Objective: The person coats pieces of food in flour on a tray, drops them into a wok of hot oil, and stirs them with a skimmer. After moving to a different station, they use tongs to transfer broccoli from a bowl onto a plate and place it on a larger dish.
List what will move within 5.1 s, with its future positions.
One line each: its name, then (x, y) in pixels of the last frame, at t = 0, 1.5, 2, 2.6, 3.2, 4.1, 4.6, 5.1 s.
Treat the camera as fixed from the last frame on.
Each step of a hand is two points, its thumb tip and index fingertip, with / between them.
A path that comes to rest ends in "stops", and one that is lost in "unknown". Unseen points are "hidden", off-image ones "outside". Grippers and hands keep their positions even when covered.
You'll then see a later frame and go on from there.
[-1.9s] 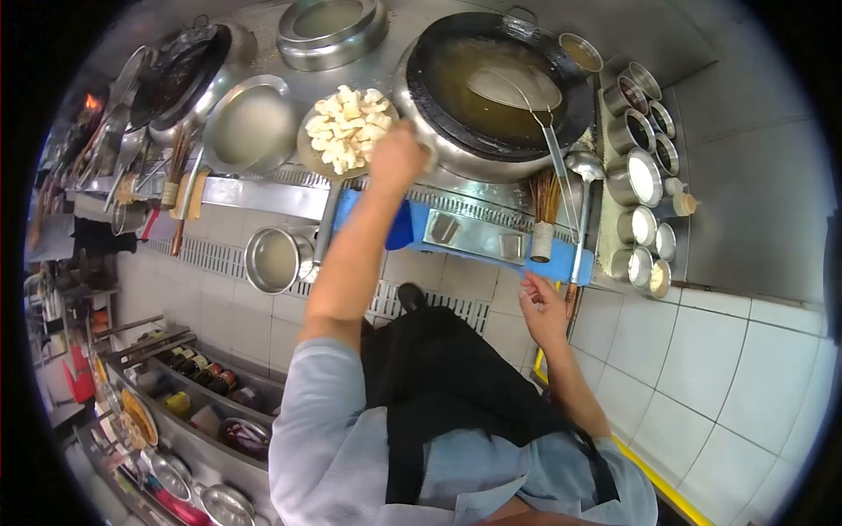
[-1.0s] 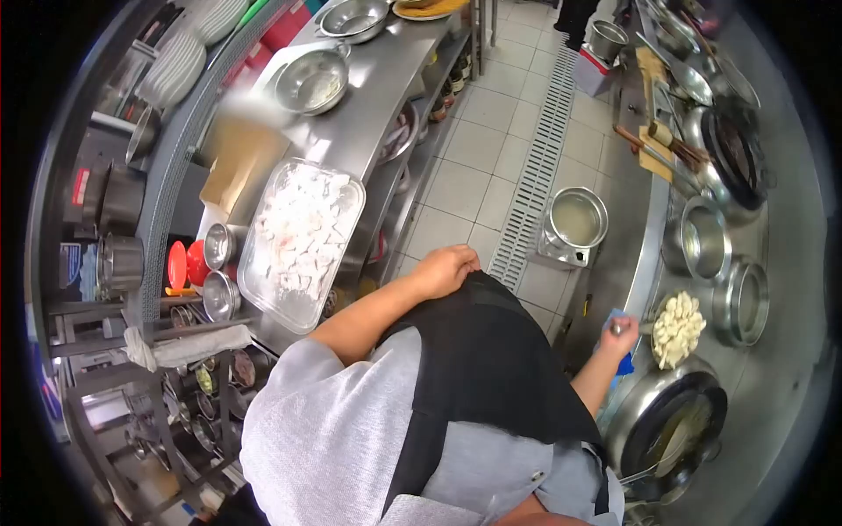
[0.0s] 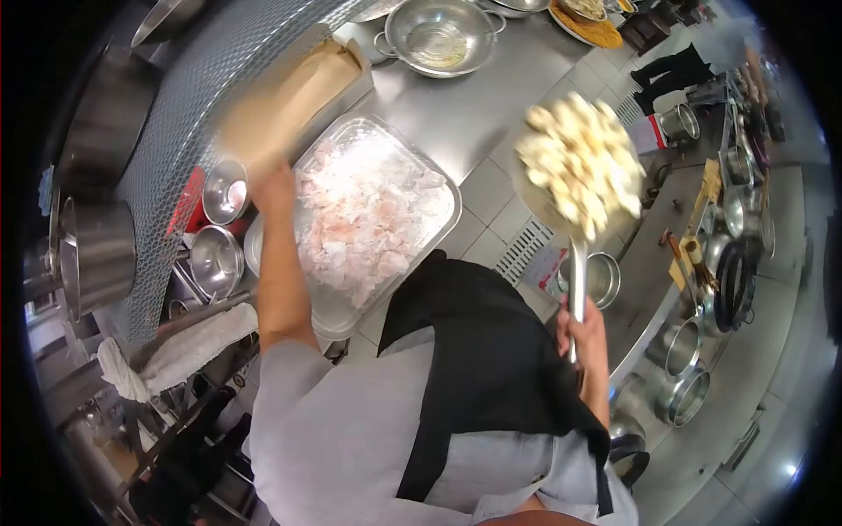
perforated steel skimmer: (576, 204) (656, 305) (636, 414) stops
pile of golden fried pieces: (580, 162) (375, 218) stops
wire mesh strainer: (599, 487) (599, 487) (599, 487) (598, 489) (600, 500) outside (608, 514) (625, 510)
left hand: (280, 156)/(270, 147) (552, 257)/(566, 239) (577, 354)/(594, 345) (478, 290)/(484, 282) (501, 272)/(503, 265) (524, 300)/(522, 293) (494, 281)/(492, 272) (504, 277)/(501, 268)
right hand: (560, 313)/(560, 296) (592, 384)/(595, 368) (618, 401)/(615, 398) (544, 503)/(551, 508) (558, 516)/(559, 512) outside (554, 525)/(554, 521) (563, 515)/(565, 508)

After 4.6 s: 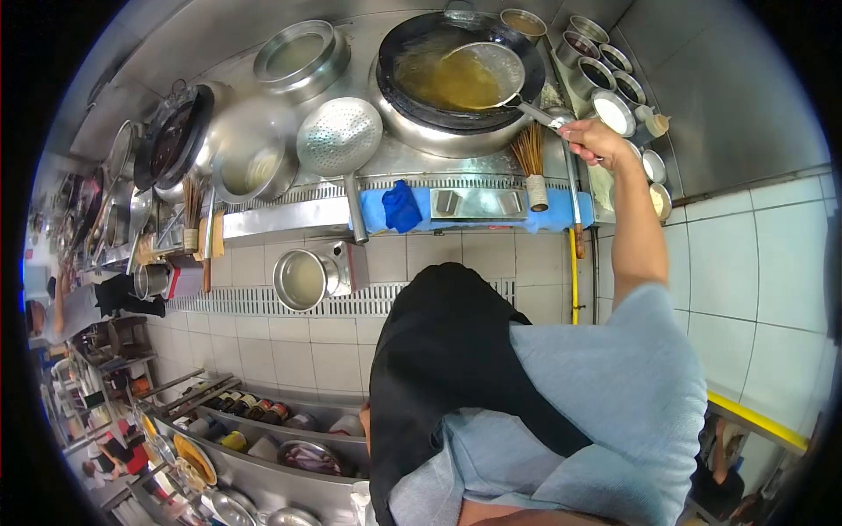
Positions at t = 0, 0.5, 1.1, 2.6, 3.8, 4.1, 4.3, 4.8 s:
wire mesh strainer: (483, 75) (447, 68) (549, 47) (204, 192) stops
rectangular metal tray: hidden hidden hidden (400, 416) (417, 364) (418, 409) (412, 370) (394, 414)
left hand: (370, 390)/(367, 390) (361, 388)/(358, 387) (362, 387)/(358, 388) (471, 401)/(476, 406) (381, 396)/(382, 387) (368, 371)/(370, 361) (371, 370)/(372, 358) (372, 366)/(371, 353)
right hand: (563, 132)/(557, 129) (537, 143)/(527, 140) (572, 113)/(574, 107) (365, 284)/(366, 286) (493, 252)/(485, 234) (503, 262)/(505, 246) (485, 297)/(490, 256) (424, 284)/(410, 269)

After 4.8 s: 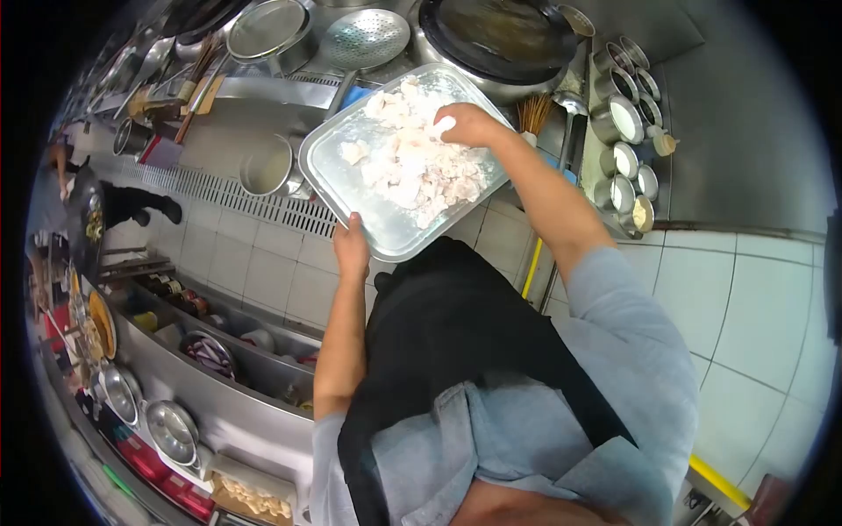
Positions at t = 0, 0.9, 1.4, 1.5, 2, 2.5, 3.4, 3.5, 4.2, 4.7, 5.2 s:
rectangular metal tray: (405, 160) (416, 156) (410, 160) (411, 160) (408, 159) (415, 156) (405, 169) (407, 171) (376, 129) (391, 66) (389, 52)
handful of floured meat pieces: (443, 126) (468, 18) (488, 5) (488, 5) (488, 5) (488, 5) hidden hidden hidden hidden hidden
handful of floured meat pieces: hidden hidden hidden hidden (430, 113) (480, 44) (490, 24) (490, 24) hidden hidden hidden
handful of floured meat pieces: hidden hidden hidden hidden hidden hidden hidden hidden (403, 78) outside outside
left hand: (351, 211)/(352, 206) (351, 212)/(356, 213) (353, 211)/(360, 210) (350, 208)/(357, 207) (348, 207)/(352, 204) (352, 209)/(355, 208) (363, 236)/(360, 215) (360, 241)/(356, 218) (332, 210)/(323, 182) (334, 124)/(329, 110) (335, 105)/(331, 96)
right hand: (442, 137)/(434, 123) (470, 16)/(461, 14) (431, 150)/(413, 107) (424, 167)/(405, 124) (429, 116)/(419, 107) (477, 41)/(470, 36) (440, 145)/(415, 100) (422, 169)/(390, 125) (407, 84)/(390, 77) outside outside

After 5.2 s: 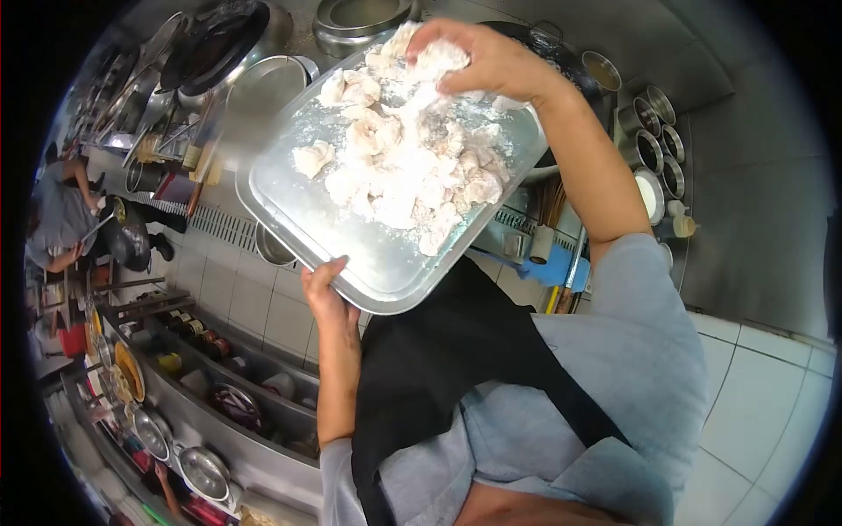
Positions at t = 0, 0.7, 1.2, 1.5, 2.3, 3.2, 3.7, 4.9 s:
rectangular metal tray: (389, 174) (387, 169) (365, 193) (354, 208) (381, 165) (374, 169) (366, 182) (386, 159)
handful of floured meat pieces: (438, 60) (511, 59) hidden hidden hidden hidden hidden hidden
handful of floured meat pieces: hidden hidden (380, 116) (350, 152) (451, 70) hidden hidden hidden
handful of floured meat pieces: hidden hidden hidden hidden hidden hidden (422, 146) (559, 102)
left hand: (335, 260)/(329, 234) (344, 261)/(334, 240) (315, 272)/(312, 237) (306, 282)/(308, 244) (318, 250)/(314, 222) (321, 251)/(320, 225) (314, 258)/(315, 225) (322, 246)/(317, 223)
right hand: (442, 82)/(410, 52) (521, 39)/(510, 22) (388, 123)/(383, 108) (351, 163)/(335, 137) (440, 83)/(439, 60) (488, 98)/(484, 62) (418, 165)/(409, 132) (553, 108)/(550, 89)

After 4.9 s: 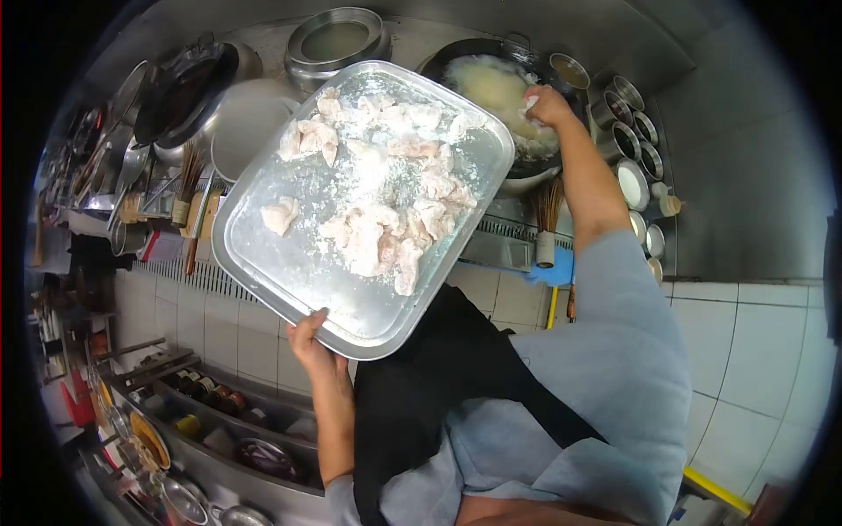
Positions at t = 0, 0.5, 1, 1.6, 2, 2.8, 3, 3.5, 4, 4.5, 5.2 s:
rectangular metal tray: (363, 208) (348, 221) (344, 243) (356, 219) (355, 209) (336, 251) (342, 249) (357, 223) (352, 221) (340, 236) (348, 221)
handful of floured meat pieces: (372, 239) (374, 243) (362, 275) (479, 92) (483, 104) hidden hidden hidden hidden hidden hidden
handful of floured meat pieces: (311, 135) (296, 150) (287, 173) (306, 148) (303, 146) (284, 168) (287, 177) (473, 88) (545, 122) hidden hidden
left hand: (315, 312)/(306, 286) (316, 316)/(308, 287) (314, 328)/(304, 292) (317, 316)/(304, 288) (325, 313)/(314, 290) (314, 339)/(302, 303) (315, 339)/(305, 304) (314, 318)/(304, 289) (318, 316)/(309, 294) (313, 324)/(305, 292) (315, 317)/(304, 287)
right hand: (526, 114)/(520, 95) (453, 182)/(432, 128) (377, 279)/(350, 259) (469, 92)/(474, 71) (481, 96)/(484, 83) (295, 177)/(281, 135) (296, 177)/(291, 147) (469, 74)/(474, 62) (529, 67)/(535, 54) (378, 165)/(363, 130) (371, 152)/(360, 140)

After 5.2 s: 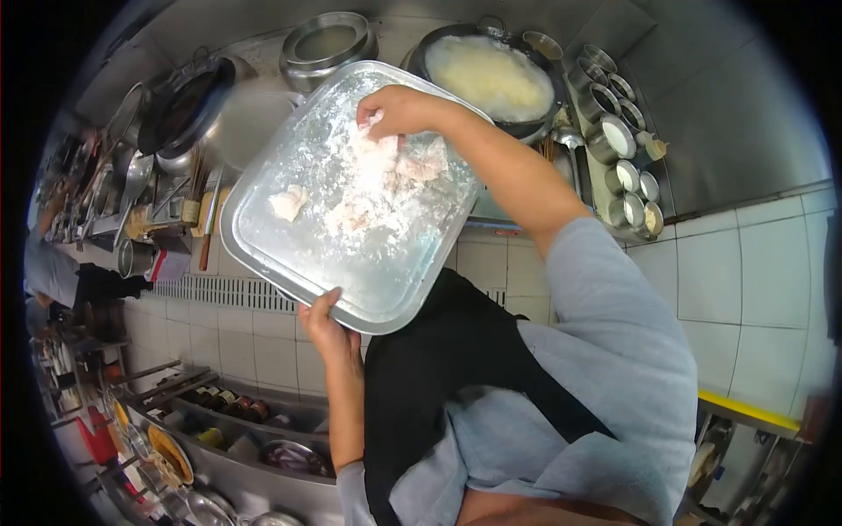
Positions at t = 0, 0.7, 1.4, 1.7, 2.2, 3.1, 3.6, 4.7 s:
handful of floured meat pieces: (375, 134) (470, 49) hidden hidden hidden hidden hidden hidden
handful of floured meat pieces: (424, 164) (411, 151) (410, 155) (430, 120) (439, 118) hidden hidden hidden
handful of floured meat pieces: hidden hidden hidden hidden hidden hidden (446, 143) (489, 91)
right hand: (371, 132)/(360, 123) (486, 10)/(490, 2) (406, 168)/(401, 133) (425, 129)/(419, 115) (443, 116)/(433, 108) (455, 123)/(443, 101) (452, 145)/(437, 133) (483, 94)/(487, 82)

